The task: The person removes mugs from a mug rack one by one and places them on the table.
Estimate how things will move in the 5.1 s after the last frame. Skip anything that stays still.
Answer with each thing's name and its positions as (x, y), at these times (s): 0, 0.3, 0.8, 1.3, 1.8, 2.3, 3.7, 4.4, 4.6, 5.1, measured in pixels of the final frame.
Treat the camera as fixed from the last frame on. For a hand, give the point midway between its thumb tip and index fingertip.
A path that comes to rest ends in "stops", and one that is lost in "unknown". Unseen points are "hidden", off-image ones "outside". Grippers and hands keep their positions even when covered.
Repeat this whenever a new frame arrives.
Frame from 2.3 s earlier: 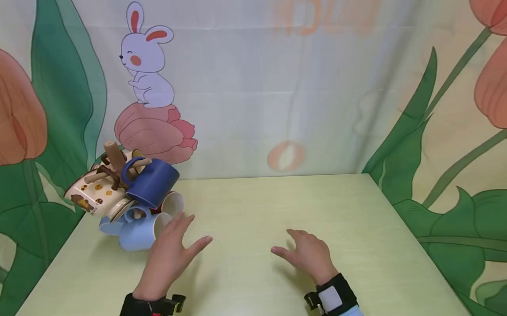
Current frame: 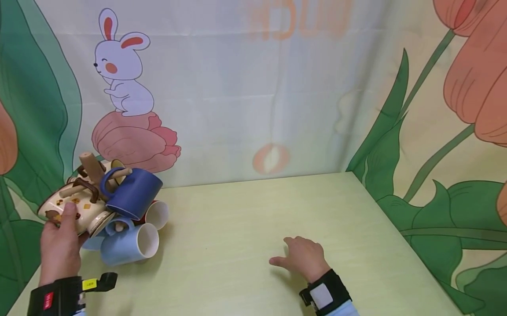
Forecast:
cream patterned mug with brown handle: (76, 209) (73, 211) (53, 216) (39, 218) (72, 201) (137, 199) (235, 227) (244, 233) (243, 232) (255, 222)
left hand: (85, 199) (82, 199) (61, 203) (42, 204) (76, 188) (141, 182) (230, 215) (238, 221) (238, 219) (231, 217)
right hand: (270, 242) (271, 243) (270, 244) (270, 245) (269, 245) (270, 245) (261, 231) (250, 233) (250, 232) (258, 222)

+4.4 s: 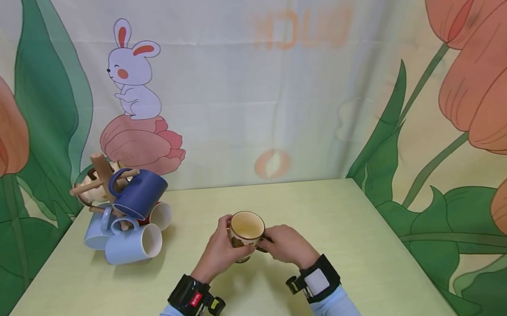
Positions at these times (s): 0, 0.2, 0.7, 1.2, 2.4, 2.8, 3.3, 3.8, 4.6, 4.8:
cream patterned mug with brown handle: (246, 234) (245, 234) (257, 224) (282, 204) (294, 202) stops
left hand: (240, 222) (240, 221) (233, 219) (227, 226) (228, 229) (228, 230) (226, 228) (215, 219) (181, 205) (167, 198)
right hand: (252, 235) (252, 234) (260, 224) (278, 208) (286, 205) (286, 206) (286, 216) (276, 218) (252, 233) (250, 238)

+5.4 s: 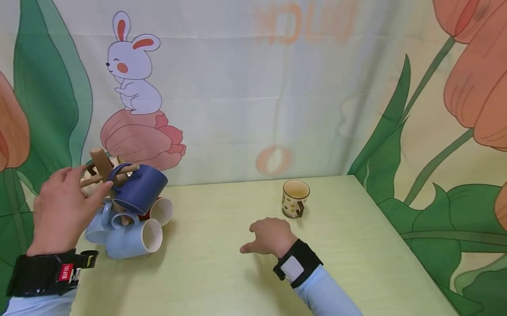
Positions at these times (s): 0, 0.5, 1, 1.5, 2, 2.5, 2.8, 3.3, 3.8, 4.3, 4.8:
cream patterned mug with brown handle: (92, 181) (92, 181) (92, 181) (92, 176) (91, 180) (90, 186) (94, 186) (105, 198) stops
wooden mug rack with hanging mugs: (116, 198) (116, 198) (116, 198) (117, 199) (122, 201) (128, 201) (132, 201) stops
left hand: (109, 174) (100, 182) (102, 190) (104, 193) (112, 196) (122, 196) (127, 190) (139, 191) (127, 183) (103, 168) (112, 169)
right hand: (242, 232) (223, 217) (221, 216) (219, 215) (221, 220) (228, 228) (234, 232) (245, 240) (248, 241) (250, 244) (253, 246)

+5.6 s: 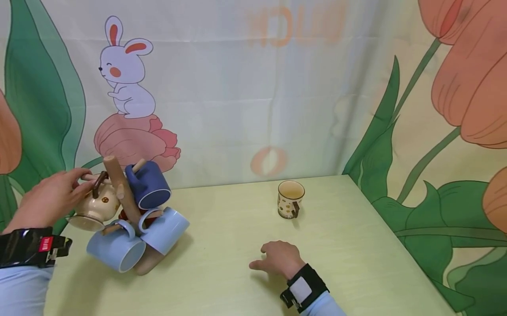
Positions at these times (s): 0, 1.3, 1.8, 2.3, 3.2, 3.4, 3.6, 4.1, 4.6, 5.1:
cream patterned mug with brown handle: (97, 205) (97, 205) (104, 210) (119, 209) (117, 208) (117, 208) (117, 208) (117, 209) (107, 208) (80, 208)
wooden mug rack with hanging mugs: (129, 205) (129, 204) (133, 203) (142, 200) stops
left hand: (107, 177) (104, 179) (108, 184) (120, 186) (99, 197) (109, 200) (118, 201) (121, 200) (111, 201) (89, 200)

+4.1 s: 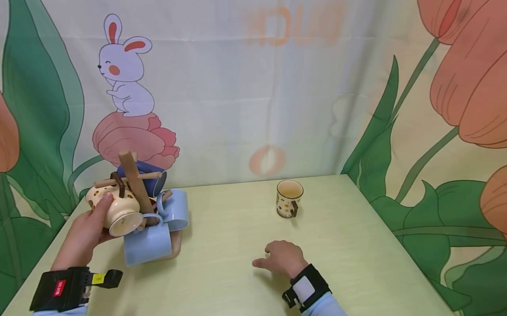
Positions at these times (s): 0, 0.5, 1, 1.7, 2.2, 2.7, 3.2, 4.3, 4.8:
cream patterned mug with brown handle: (116, 208) (105, 206) (78, 206) (117, 195) (176, 196) (218, 209) (236, 223) (237, 228) (248, 216)
left hand: (120, 199) (109, 199) (87, 198) (122, 184) (178, 187) (216, 201) (230, 217) (230, 219) (210, 234)
right hand: (254, 247) (254, 246) (254, 244) (255, 241) (256, 240) (256, 238) (246, 233) (244, 229) (251, 218)

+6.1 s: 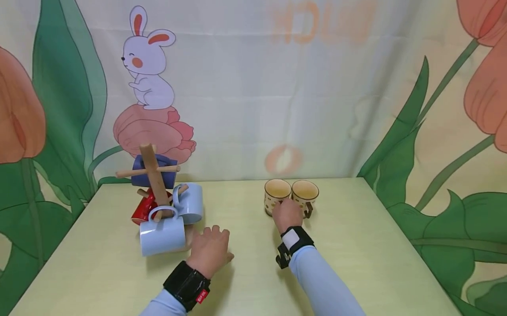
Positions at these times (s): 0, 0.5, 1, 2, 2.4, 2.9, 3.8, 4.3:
left hand: (227, 239) (227, 240) (227, 241) (208, 212) (174, 186) (137, 171) (138, 178) (139, 179)
right hand: (271, 202) (270, 202) (270, 204) (253, 207) (230, 194) (205, 181) (179, 171) (180, 170)

